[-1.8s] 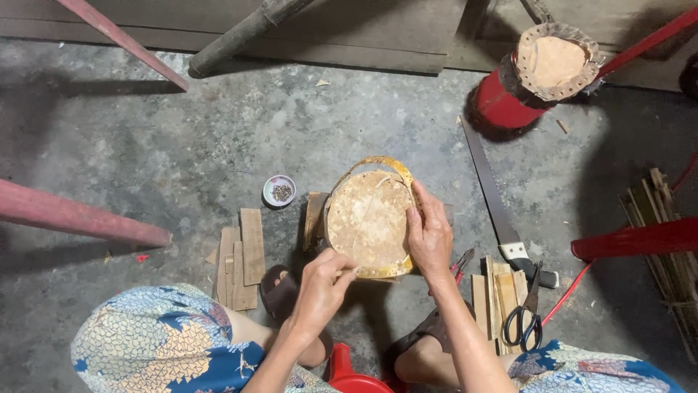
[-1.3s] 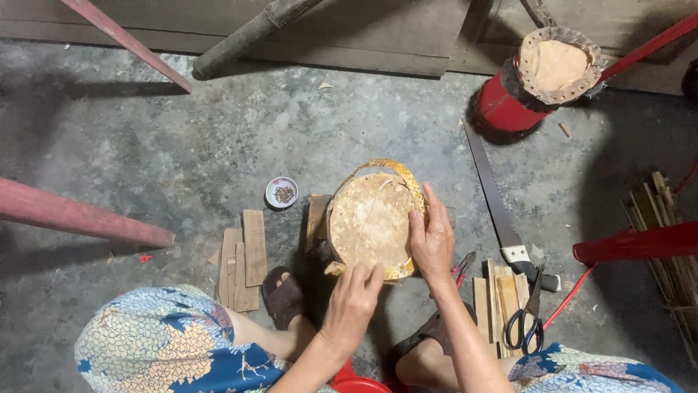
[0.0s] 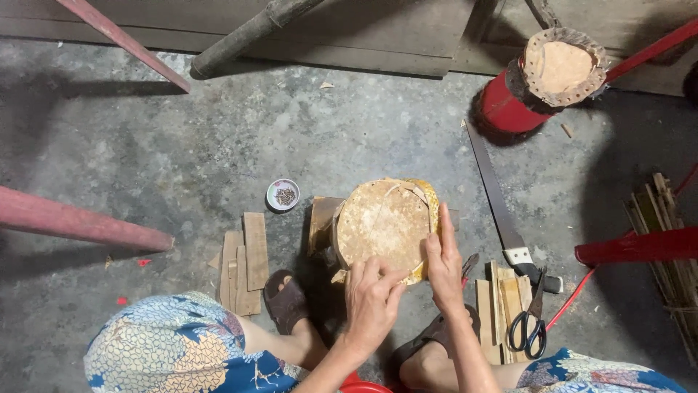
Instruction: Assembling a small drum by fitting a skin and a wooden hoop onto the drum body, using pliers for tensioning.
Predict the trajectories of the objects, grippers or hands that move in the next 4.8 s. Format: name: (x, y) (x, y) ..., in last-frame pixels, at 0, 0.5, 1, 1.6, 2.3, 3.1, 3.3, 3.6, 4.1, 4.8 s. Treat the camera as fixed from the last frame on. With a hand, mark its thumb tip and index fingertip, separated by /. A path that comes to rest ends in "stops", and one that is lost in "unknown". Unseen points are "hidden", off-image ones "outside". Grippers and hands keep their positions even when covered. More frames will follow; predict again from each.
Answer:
yellow patterned hoop strip: (433, 218) (434, 217) (436, 225) (443, 233) (450, 246) (452, 249) (454, 247) (447, 244) (450, 235) (448, 229)
left hand: (402, 284)/(408, 273) (405, 289)/(407, 276) (395, 287)/(400, 273) (393, 285)/(396, 283) (394, 287)/(394, 282) (396, 291)/(395, 280) (396, 289)/(393, 276) (397, 292)/(393, 277) (391, 287)/(387, 280) (395, 285)/(393, 274)
right hand: (432, 237)/(443, 206) (431, 240)/(447, 209) (429, 252)/(442, 225) (408, 263)/(442, 239) (429, 261)/(443, 240) (429, 258)/(445, 241) (427, 259)/(445, 239) (423, 264)/(439, 238) (444, 238)/(441, 220) (446, 242)/(465, 223)

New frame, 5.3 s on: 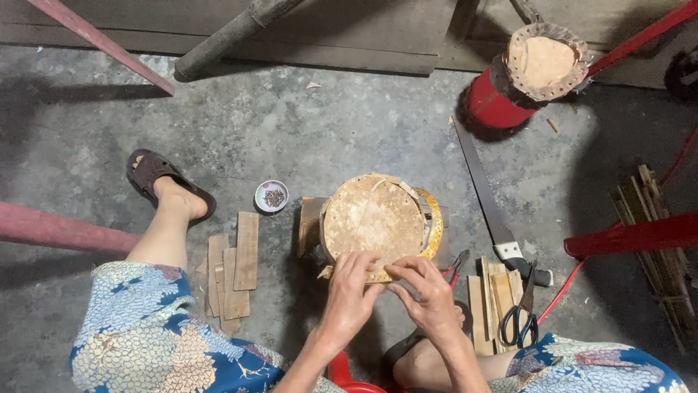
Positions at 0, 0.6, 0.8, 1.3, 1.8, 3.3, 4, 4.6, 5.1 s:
yellow patterned hoop strip: (435, 235) (434, 236) (433, 237) (433, 239) (433, 240) (442, 232) (425, 225) (418, 227) (418, 227)
left hand: (379, 288)/(381, 261) (327, 276)/(318, 259) (327, 278)/(331, 264) (324, 266)/(326, 261) (333, 254)/(332, 250) (383, 289)/(397, 270) stops
right hand: (389, 288)/(387, 269) (389, 286)/(387, 276) (388, 287)/(386, 276) (389, 289)/(387, 277) (388, 288)/(387, 278) (437, 242)/(442, 225) (423, 236)/(421, 222) (415, 230)/(418, 200) (419, 228)/(421, 201)

